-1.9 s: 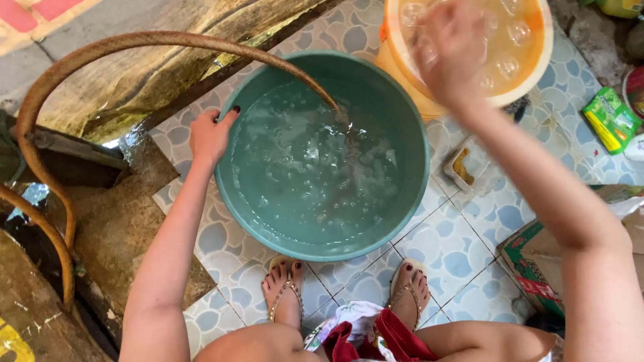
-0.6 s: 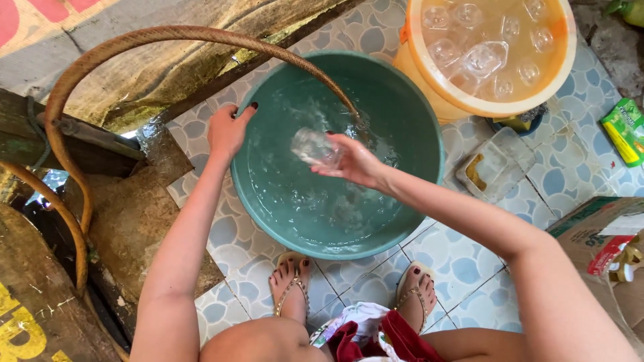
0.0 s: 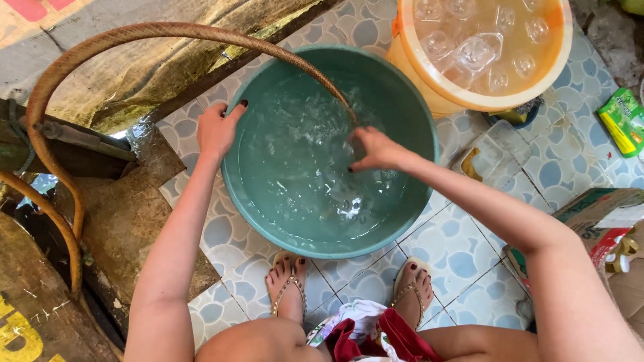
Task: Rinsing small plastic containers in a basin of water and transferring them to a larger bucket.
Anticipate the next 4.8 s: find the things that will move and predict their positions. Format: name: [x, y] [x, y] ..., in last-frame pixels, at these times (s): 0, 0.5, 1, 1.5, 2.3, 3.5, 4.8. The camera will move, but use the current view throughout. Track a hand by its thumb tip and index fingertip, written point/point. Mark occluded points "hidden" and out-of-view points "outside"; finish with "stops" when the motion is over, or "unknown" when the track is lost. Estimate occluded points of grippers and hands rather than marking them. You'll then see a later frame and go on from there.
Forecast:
small clear plastic jar: [356, 147] [355, 159] [365, 151] [369, 143] [359, 174] [383, 131] [422, 147]
left hand: [246, 106]/[237, 122] [245, 106]/[237, 122] [244, 107]/[237, 120] [241, 101]/[226, 93] [256, 105]/[238, 88] stops
right hand: [350, 173]/[349, 141] [370, 178]/[347, 151] [366, 165]/[368, 145] [375, 132]/[381, 145] [365, 199]/[368, 167] [381, 149]/[376, 108] [417, 162]/[409, 128]

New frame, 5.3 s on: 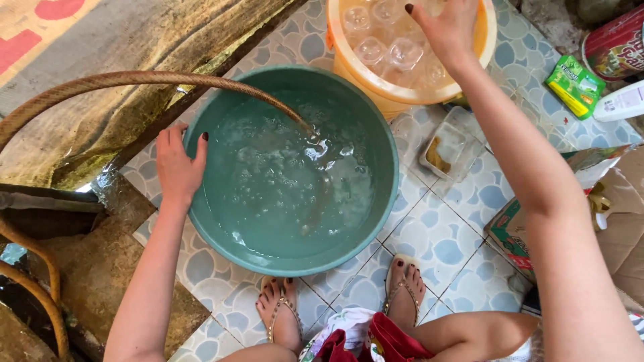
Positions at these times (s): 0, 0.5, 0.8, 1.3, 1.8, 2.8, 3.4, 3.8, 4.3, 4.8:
small clear plastic jar: hidden hidden hidden [283, 202] [289, 188] [316, 164] [306, 175] [320, 123] [334, 140] [336, 180]

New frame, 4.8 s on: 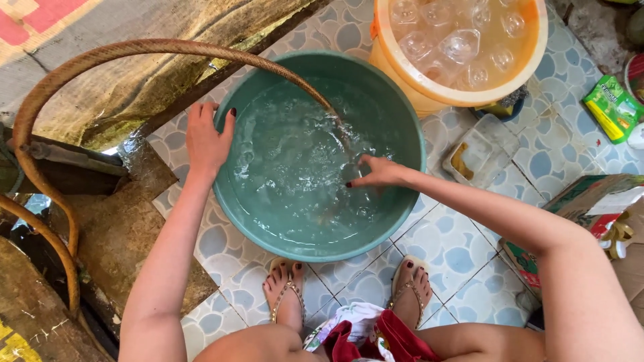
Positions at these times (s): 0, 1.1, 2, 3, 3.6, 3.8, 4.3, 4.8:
small clear plastic jar: [357, 173] [398, 162] [509, 29] stops
small clear plastic jar: hidden hidden hidden [272, 133] [296, 103] [302, 105] [321, 171] [347, 103]
right hand: [349, 184]/[359, 168] [402, 180]/[400, 158] [491, 51]/[517, 51] [269, 156]/[268, 114] [296, 120]/[288, 80] [300, 129]/[296, 95] [313, 149]/[314, 159] [352, 102]/[350, 76]

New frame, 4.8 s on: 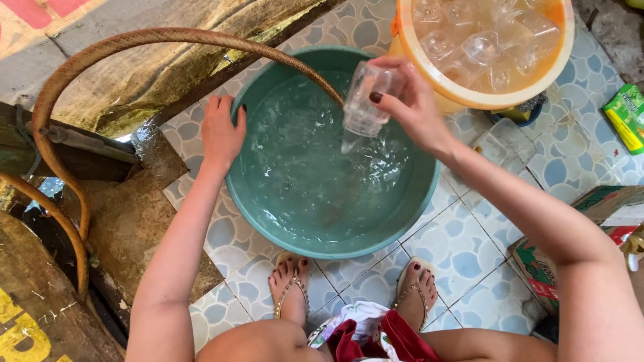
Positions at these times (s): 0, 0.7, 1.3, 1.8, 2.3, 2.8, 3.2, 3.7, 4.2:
small clear plastic jar: [368, 99] [361, 153] [346, 163] [386, 101] [367, 162] [381, 145] [413, 161] [403, 167] [424, 151]
right hand: [374, 97]/[373, 70] [352, 169]/[355, 144] [348, 155]/[347, 140] [382, 128]/[384, 95] [361, 173]/[375, 159] [376, 162]/[377, 125] [411, 177]/[400, 151] [407, 185]/[398, 160] [421, 170]/[422, 142]

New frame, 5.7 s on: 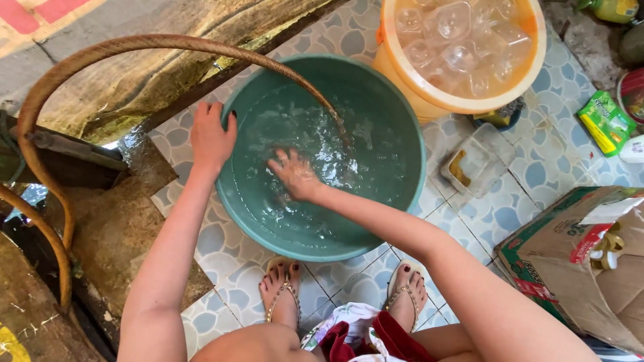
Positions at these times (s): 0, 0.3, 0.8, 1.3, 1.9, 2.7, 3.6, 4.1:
small clear plastic jar: hidden [288, 179] [338, 138] [349, 147] [343, 153] [361, 145] [347, 144] [366, 152]
right hand: [287, 195]/[268, 161] [290, 204]/[279, 162] [336, 156]/[326, 120] [341, 160]/[343, 134] [338, 151]/[344, 139] [359, 159]/[362, 130] [356, 167]/[350, 140] [363, 170]/[367, 145]

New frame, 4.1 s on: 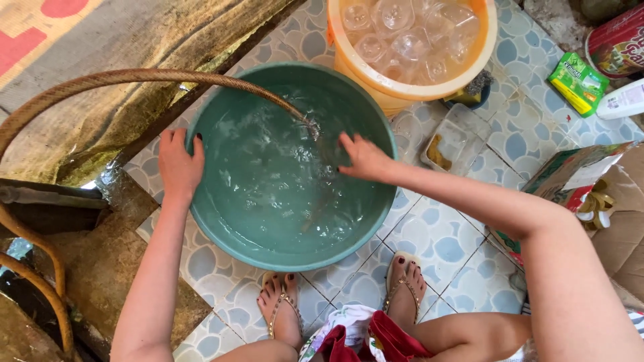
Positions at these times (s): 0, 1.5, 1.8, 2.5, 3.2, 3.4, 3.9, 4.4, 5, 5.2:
small clear plastic jar: [340, 154] hidden hidden hidden outside outside outside outside outside hidden
small clear plastic jar: hidden hidden hidden hidden hidden hidden [273, 185] [303, 156] [336, 169] [324, 183]

